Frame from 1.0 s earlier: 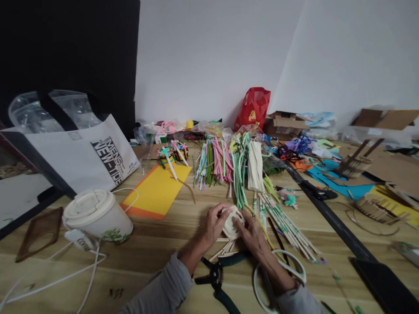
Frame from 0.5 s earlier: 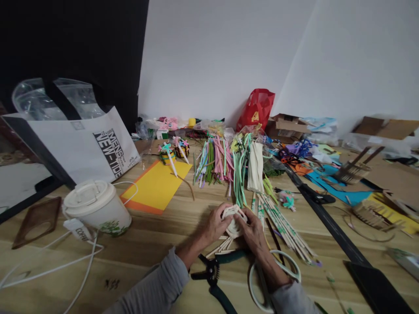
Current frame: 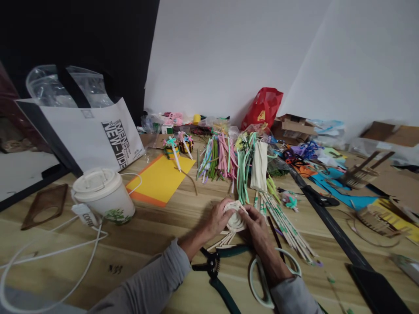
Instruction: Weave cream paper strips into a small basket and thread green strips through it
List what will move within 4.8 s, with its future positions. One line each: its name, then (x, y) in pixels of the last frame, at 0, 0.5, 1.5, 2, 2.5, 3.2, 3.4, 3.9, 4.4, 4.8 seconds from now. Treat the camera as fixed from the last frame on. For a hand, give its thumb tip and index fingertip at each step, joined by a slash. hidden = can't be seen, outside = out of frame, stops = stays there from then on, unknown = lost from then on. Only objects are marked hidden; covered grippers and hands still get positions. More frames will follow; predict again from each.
right hand: (239, 211)/(240, 213) (240, 209)/(239, 213) (235, 208)/(231, 210) (237, 208)/(233, 209) (239, 208)/(238, 208) (239, 211)/(238, 206) (234, 215)/(235, 207) (235, 214)/(235, 215) stops

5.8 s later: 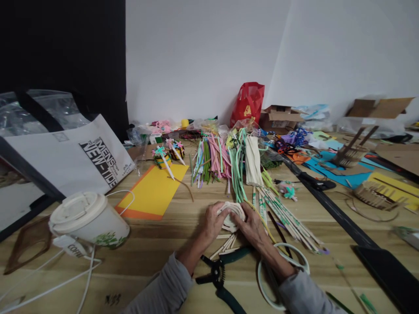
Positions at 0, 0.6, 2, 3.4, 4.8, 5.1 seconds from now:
right hand: (234, 213)/(236, 215) (234, 213)/(236, 219) (239, 212)/(238, 203) (237, 214)/(238, 202) (234, 214)/(235, 210) (233, 215)/(234, 207)

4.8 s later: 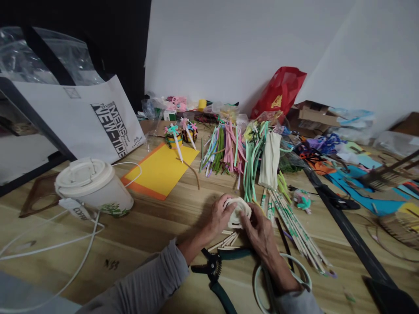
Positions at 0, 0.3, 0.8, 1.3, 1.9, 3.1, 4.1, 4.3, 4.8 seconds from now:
small cream woven basket: (237, 213) (238, 211) (241, 211) (245, 208) (239, 210) (239, 209) (238, 216) (239, 217) (236, 215)
left hand: (236, 204)/(236, 205) (236, 203)/(235, 202) (239, 205)/(238, 196) (246, 213)/(244, 202) (244, 217)/(243, 204) unknown
right hand: (242, 213)/(242, 209) (240, 214)/(241, 205) (246, 212)/(245, 204) (252, 209)/(250, 201) (249, 212)/(245, 198) (246, 211)/(239, 209) (245, 214)/(236, 210) (246, 215)/(236, 211) (242, 214)/(242, 206)

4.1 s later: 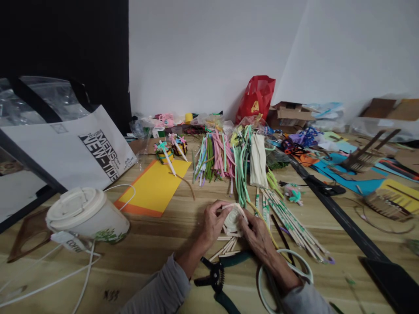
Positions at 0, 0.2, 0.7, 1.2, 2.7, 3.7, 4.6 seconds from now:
left hand: (231, 209)/(232, 209) (233, 210)/(232, 214) (229, 207)/(230, 207) (228, 206)/(228, 205) (233, 209)/(233, 209) (233, 215)/(233, 214) (233, 217)/(234, 214)
right hand: (239, 217)/(232, 215) (240, 217)/(232, 216) (237, 217)/(236, 210) (241, 215)/(240, 210) (238, 217)/(237, 207) (236, 217)/(238, 213) (238, 217)/(238, 214)

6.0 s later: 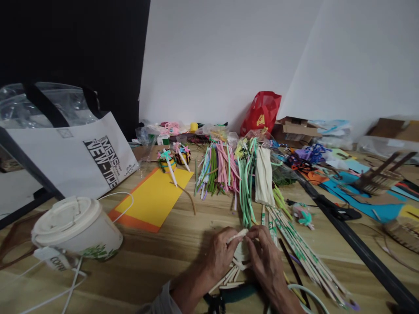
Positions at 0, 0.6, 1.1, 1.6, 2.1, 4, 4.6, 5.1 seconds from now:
small cream woven basket: (240, 248) (239, 238) (244, 239) (242, 240) (237, 235) (238, 235) (240, 240) (221, 227)
left hand: (240, 236)/(240, 250) (233, 228)/(233, 238) (240, 238)/(238, 225) (241, 238)/(241, 235) (239, 233)/(239, 229) unknown
right hand: (249, 239)/(247, 242) (242, 238)/(242, 232) (247, 236)/(246, 233) (245, 238)/(243, 234) (257, 232)/(248, 232) (240, 242)/(240, 229) (245, 241)/(241, 232) (256, 233)/(243, 229)

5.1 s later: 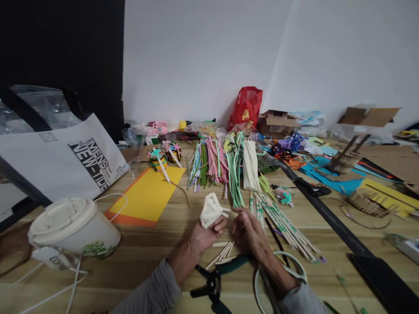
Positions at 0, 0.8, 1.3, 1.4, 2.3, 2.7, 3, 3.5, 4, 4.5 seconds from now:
small cream woven basket: (212, 212) (215, 208) (224, 215) (226, 216) (232, 225) (231, 224) (230, 225) (230, 227) (235, 224) (238, 225)
left hand: (216, 215)/(211, 219) (218, 205)/(216, 201) (225, 212)/(226, 208) (225, 212)/(227, 209) (233, 224)/(233, 217) (229, 215)/(232, 215) (229, 215)/(231, 222) (230, 216)/(234, 221) (232, 228)/(238, 222) (232, 229)/(241, 226)
right hand: (243, 213)/(233, 212) (249, 209)/(247, 208) (247, 214)/(245, 213) (244, 214)/(243, 214) (234, 219)/(231, 220) (234, 219)/(232, 222) (232, 219)/(235, 227) (233, 220)/(232, 224) (234, 226)/(231, 225) (239, 226)/(234, 223)

